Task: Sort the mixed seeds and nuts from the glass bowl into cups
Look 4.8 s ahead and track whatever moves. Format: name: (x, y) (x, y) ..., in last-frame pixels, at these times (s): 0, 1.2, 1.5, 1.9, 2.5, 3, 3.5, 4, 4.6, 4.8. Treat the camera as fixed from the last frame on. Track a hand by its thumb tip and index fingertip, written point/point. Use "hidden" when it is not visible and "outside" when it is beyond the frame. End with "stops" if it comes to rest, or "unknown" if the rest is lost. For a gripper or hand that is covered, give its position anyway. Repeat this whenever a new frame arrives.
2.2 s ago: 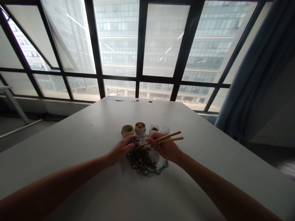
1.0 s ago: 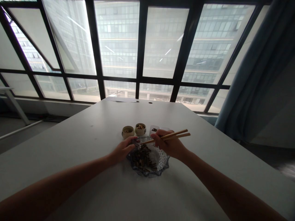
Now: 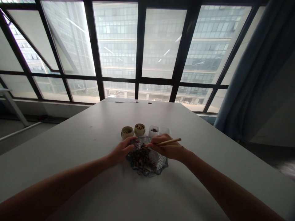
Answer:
pair of wooden chopsticks: (162, 144) (166, 134) (181, 124) (183, 123) (167, 134) (164, 138) (162, 142) (161, 142) (184, 125) (184, 124)
right hand: (147, 145)/(159, 150) (154, 131)/(156, 139) (165, 120)/(169, 129) (171, 117)/(176, 127) (155, 132)/(163, 140) (154, 135)/(161, 144) (150, 141)/(159, 145) (149, 141)/(161, 145) (166, 122)/(176, 129) (169, 120)/(178, 126)

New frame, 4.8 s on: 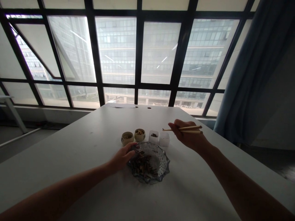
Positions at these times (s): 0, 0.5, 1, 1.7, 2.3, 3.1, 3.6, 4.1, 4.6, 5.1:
pair of wooden chopsticks: (183, 130) (180, 128) (183, 126) (183, 127) (181, 128) (181, 129) (164, 145) (162, 146) (167, 135) (170, 136)
small dark seed: (163, 130) (166, 135) (166, 133) (168, 136) hidden hidden hidden hidden hidden hidden
right hand: (168, 125)/(177, 132) (168, 124)/(176, 132) (173, 121)/(178, 130) (175, 122)/(179, 130) (172, 124)/(177, 132) (169, 122)/(172, 133) (151, 145)/(157, 150) (148, 148)/(157, 154) (160, 127)/(162, 137) (158, 134)/(163, 142)

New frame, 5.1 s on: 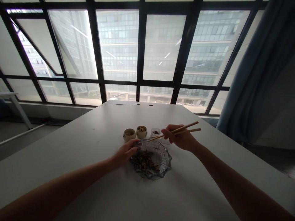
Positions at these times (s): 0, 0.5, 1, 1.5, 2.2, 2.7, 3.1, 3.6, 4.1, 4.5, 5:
pair of wooden chopsticks: (173, 133) (167, 141) (165, 142) (165, 144) (175, 127) (179, 130) (179, 128) (165, 146) (164, 147) stops
small dark seed: hidden hidden hidden hidden (147, 137) (157, 126) hidden hidden hidden hidden hidden
right hand: (161, 130)/(166, 139) (154, 142)/(161, 147) (153, 145)/(159, 149) (152, 148)/(156, 151) (168, 120)/(167, 130) (167, 125)/(170, 132) (169, 122)/(169, 131) (150, 148)/(158, 155) (151, 145)/(158, 154) (148, 145)/(154, 156) (148, 146)/(154, 157)

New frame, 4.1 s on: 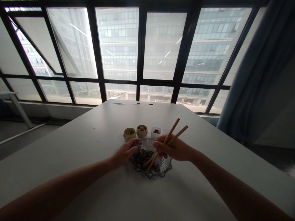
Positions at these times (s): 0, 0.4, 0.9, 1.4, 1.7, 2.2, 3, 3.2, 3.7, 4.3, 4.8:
pair of wooden chopsticks: (165, 146) (163, 146) (164, 147) (164, 144) (165, 143) (172, 135) (185, 126) (180, 126) (170, 135) (167, 136) (167, 138)
small dark seed: hidden hidden hidden hidden hidden (142, 150) (156, 125) (157, 126) hidden hidden hidden
right hand: (151, 145)/(159, 154) (148, 144)/(155, 155) (148, 145)/(155, 156) (151, 142)/(156, 151) (152, 144)/(160, 151) (162, 128)/(163, 138) (172, 120)/(173, 129) (170, 121)/(172, 129) (160, 131)/(163, 139) (156, 133)/(161, 140) (155, 134)/(162, 143)

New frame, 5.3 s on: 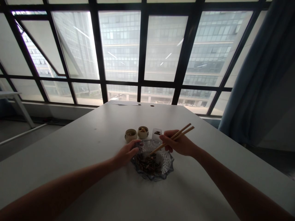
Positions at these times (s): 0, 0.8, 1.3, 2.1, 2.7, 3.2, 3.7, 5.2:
pair of wooden chopsticks: (171, 139) (175, 140) (170, 146) (169, 145) (175, 135) (177, 130) (186, 132) (187, 156)
small dark seed: hidden hidden hidden hidden (148, 156) (152, 144) (156, 126) hidden
right hand: (158, 137)/(165, 145) (165, 133)/(168, 144) (156, 145)/(165, 152) (157, 146)/(164, 152) (167, 130)/(167, 140) (174, 121)/(173, 130) (170, 127)/(173, 135) (183, 153)/(178, 157)

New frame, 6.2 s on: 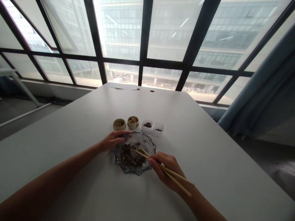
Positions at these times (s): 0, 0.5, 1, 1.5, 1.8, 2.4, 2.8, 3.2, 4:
pair of wooden chopsticks: (164, 169) (167, 163) (158, 153) (150, 159) (149, 163) (166, 146) (170, 158) (186, 147) (180, 145)
small dark seed: hidden hidden hidden hidden hidden (136, 133) (144, 125) (161, 120) hidden
right hand: (149, 158)/(148, 164) (154, 152)/(155, 161) (144, 143)/(146, 152) (139, 150)/(139, 158) (136, 154)/(136, 161) (163, 137)/(159, 142) (159, 145)/(157, 148) (177, 134)/(175, 137) (172, 133)/(171, 137)

